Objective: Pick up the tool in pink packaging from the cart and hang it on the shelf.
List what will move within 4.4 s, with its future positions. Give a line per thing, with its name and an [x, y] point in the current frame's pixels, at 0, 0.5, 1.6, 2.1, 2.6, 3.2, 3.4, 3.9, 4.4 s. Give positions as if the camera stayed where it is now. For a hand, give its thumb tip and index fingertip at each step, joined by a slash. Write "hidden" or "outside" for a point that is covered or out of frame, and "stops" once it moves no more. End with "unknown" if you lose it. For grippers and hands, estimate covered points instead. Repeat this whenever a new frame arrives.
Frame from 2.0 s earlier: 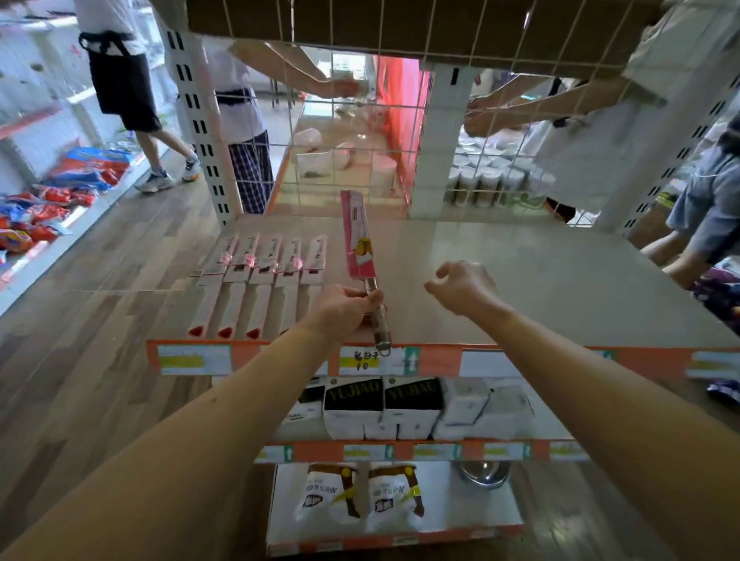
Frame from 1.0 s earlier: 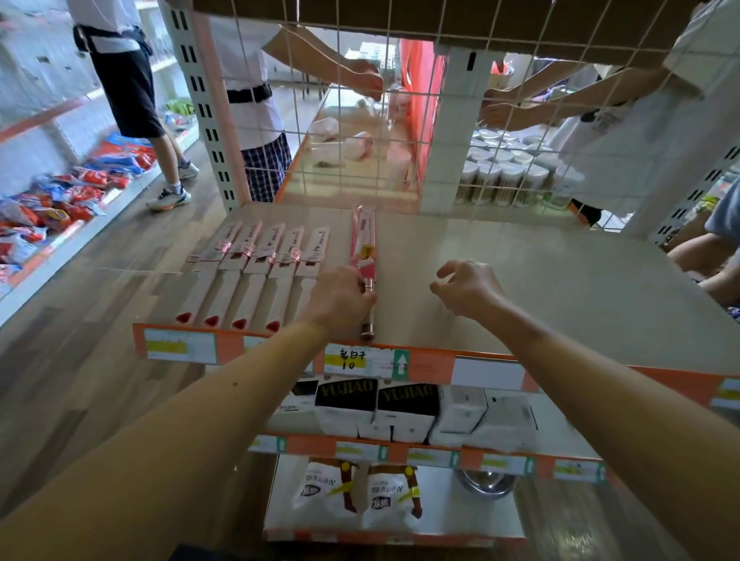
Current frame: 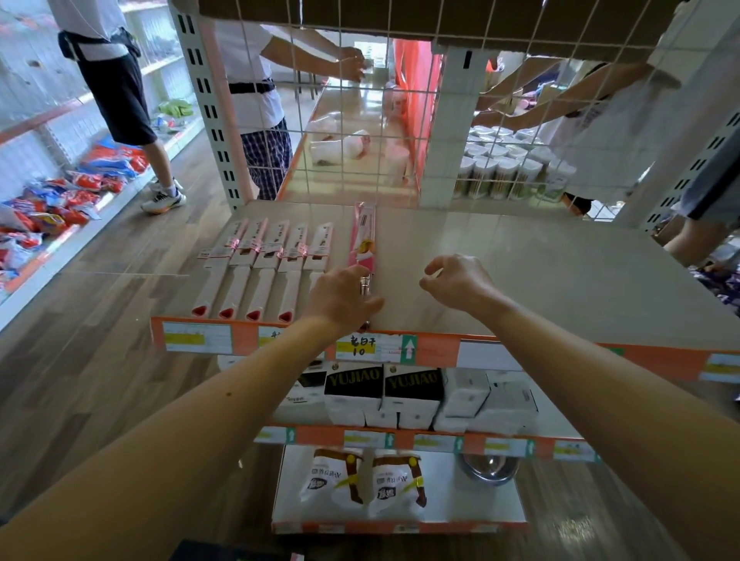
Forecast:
left hand: [381, 294]/[371, 264] [279, 320]/[282, 285] outside outside outside outside outside outside outside
right hand: [422, 273]/[424, 267] [384, 331]/[386, 310] outside outside outside outside outside outside outside

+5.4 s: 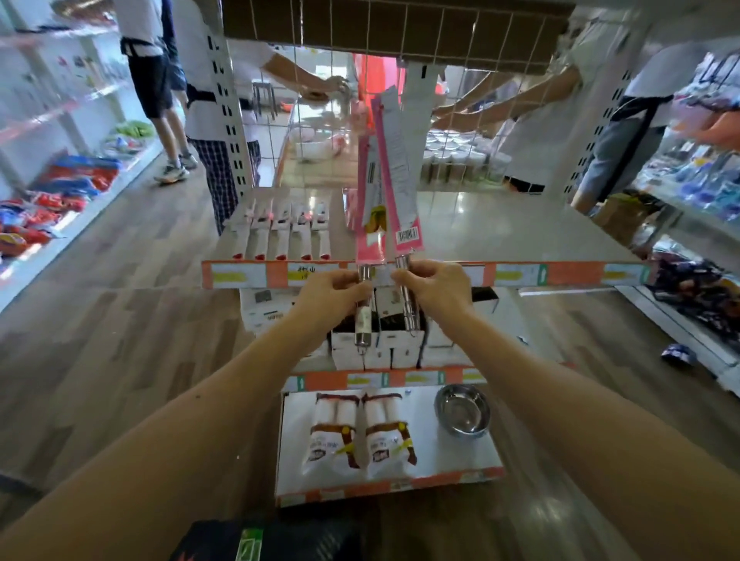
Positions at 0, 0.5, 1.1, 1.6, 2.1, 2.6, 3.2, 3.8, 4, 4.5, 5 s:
steel knife in pink packaging: [370, 241] [354, 218] [350, 208] [355, 206] [356, 210] [355, 209] [366, 212] [406, 197] [406, 189] [412, 181] [403, 208]
steel knife in pink packaging: [404, 226] [387, 202] [379, 204] [377, 205] [377, 202] [380, 198] [388, 193] [403, 177] stops
left hand: [371, 280]/[374, 279] [359, 245]/[358, 245] [356, 233]/[353, 233] [363, 232]/[359, 231] [365, 230]/[362, 232] [361, 229]/[361, 225] [372, 229]/[373, 226] [415, 212]/[419, 212] [417, 206]/[413, 200] [413, 215]/[403, 202] [425, 206]/[398, 196]
right hand: [385, 266]/[390, 270] [381, 236]/[392, 245] [396, 231]/[400, 227] [373, 228]/[377, 219] [371, 227]/[376, 222] [373, 227]/[378, 222] [371, 225]/[377, 218] [433, 217]/[428, 218] [429, 206]/[423, 207] [412, 179]/[408, 180] [402, 200]/[399, 204]

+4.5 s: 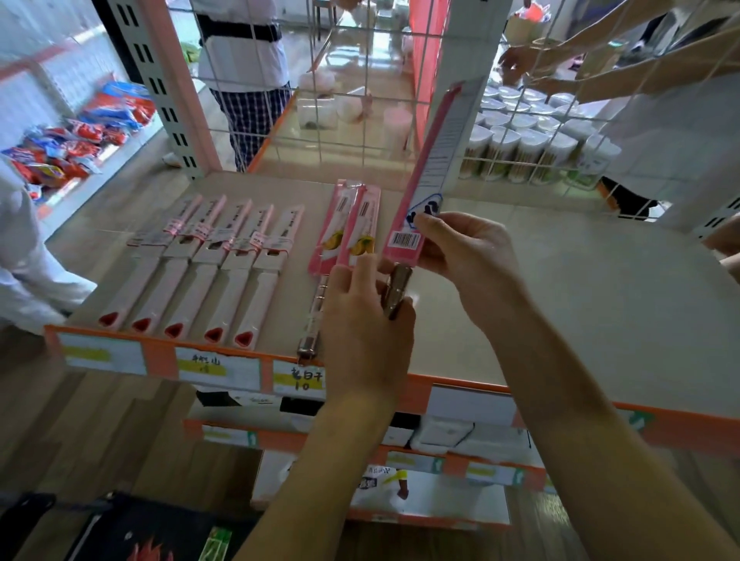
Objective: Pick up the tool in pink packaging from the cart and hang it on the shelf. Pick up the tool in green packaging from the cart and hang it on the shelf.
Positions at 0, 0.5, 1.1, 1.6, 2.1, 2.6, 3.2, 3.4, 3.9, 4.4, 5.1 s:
steel knife in pink packaging: [414, 220] [402, 251] [387, 277] [389, 272] [386, 274] [387, 281] stops
steel knife in green packaging: [212, 548] [212, 548] [212, 548] [212, 548] [212, 548] [212, 548] [212, 548] [212, 548] [212, 548] [212, 548] [228, 547]
steel knife in green packaging: [224, 551] [224, 551] [224, 551] [224, 551] [224, 551] [224, 551] [224, 551] [224, 551] [224, 551] [224, 551] [245, 554]
left hand: [405, 286]/[391, 258] [419, 288]/[385, 245] [371, 292]/[360, 266] [369, 303]/[359, 281] [365, 306]/[360, 282] [315, 315]/[306, 282] outside/[54, 513] outside outside outside outside
right hand: [415, 216]/[406, 217] [401, 238]/[397, 243] [387, 261]/[385, 268] [391, 255]/[394, 264] [389, 259]/[388, 264] [393, 241]/[394, 224] [165, 555]/[199, 498] outside outside outside outside

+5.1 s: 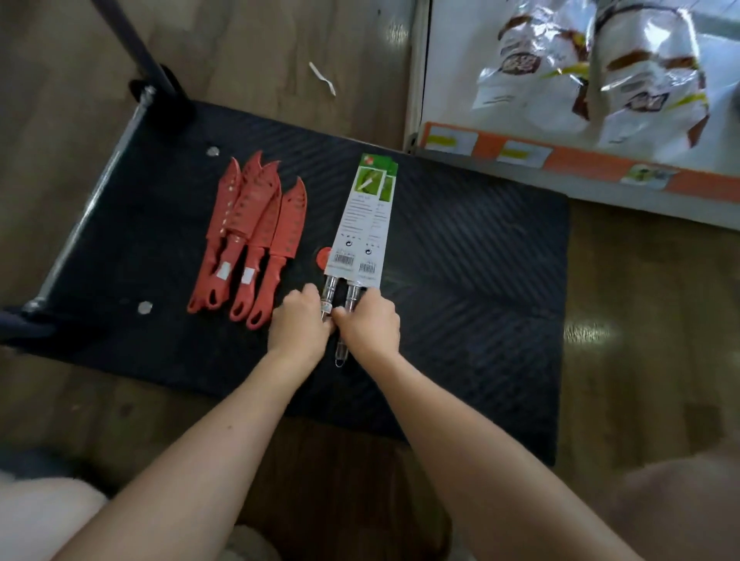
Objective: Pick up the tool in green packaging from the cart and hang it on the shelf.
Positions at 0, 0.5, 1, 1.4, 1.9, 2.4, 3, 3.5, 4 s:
steel knife in green packaging: [346, 249] [351, 178] hidden hidden hidden hidden hidden hidden hidden
steel knife in green packaging: [368, 261] [432, 204] hidden hidden hidden hidden hidden hidden hidden
left hand: [333, 314]/[313, 303] [414, 232]/[387, 241] unknown
right hand: [338, 307]/[354, 307] [439, 228]/[436, 235] unknown

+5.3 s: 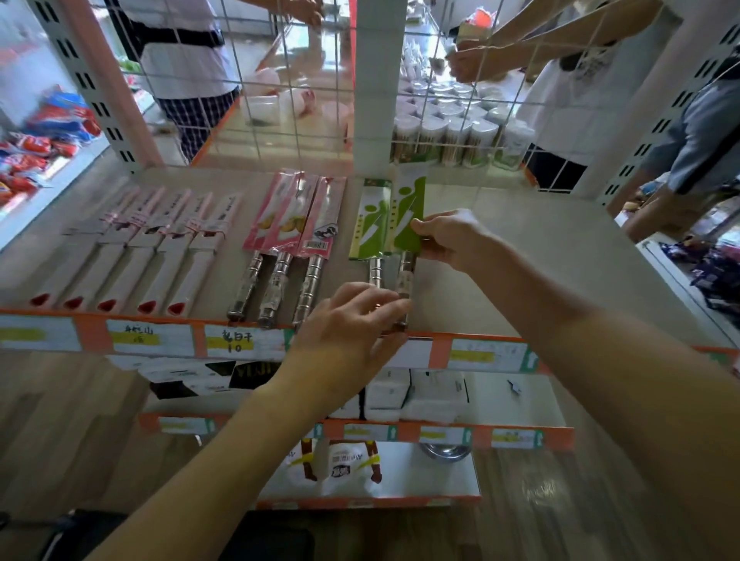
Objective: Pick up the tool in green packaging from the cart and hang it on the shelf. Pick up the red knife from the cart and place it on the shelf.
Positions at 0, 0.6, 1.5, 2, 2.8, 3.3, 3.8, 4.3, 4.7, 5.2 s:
left hand: [402, 331]/[404, 307] [411, 356]/[407, 318] [280, 369]/[284, 304] outside/[71, 484] outside outside outside outside outside outside
right hand: [405, 224]/[407, 224] [408, 233]/[419, 238] [353, 255]/[362, 230] outside/[179, 496] outside outside outside outside outside outside

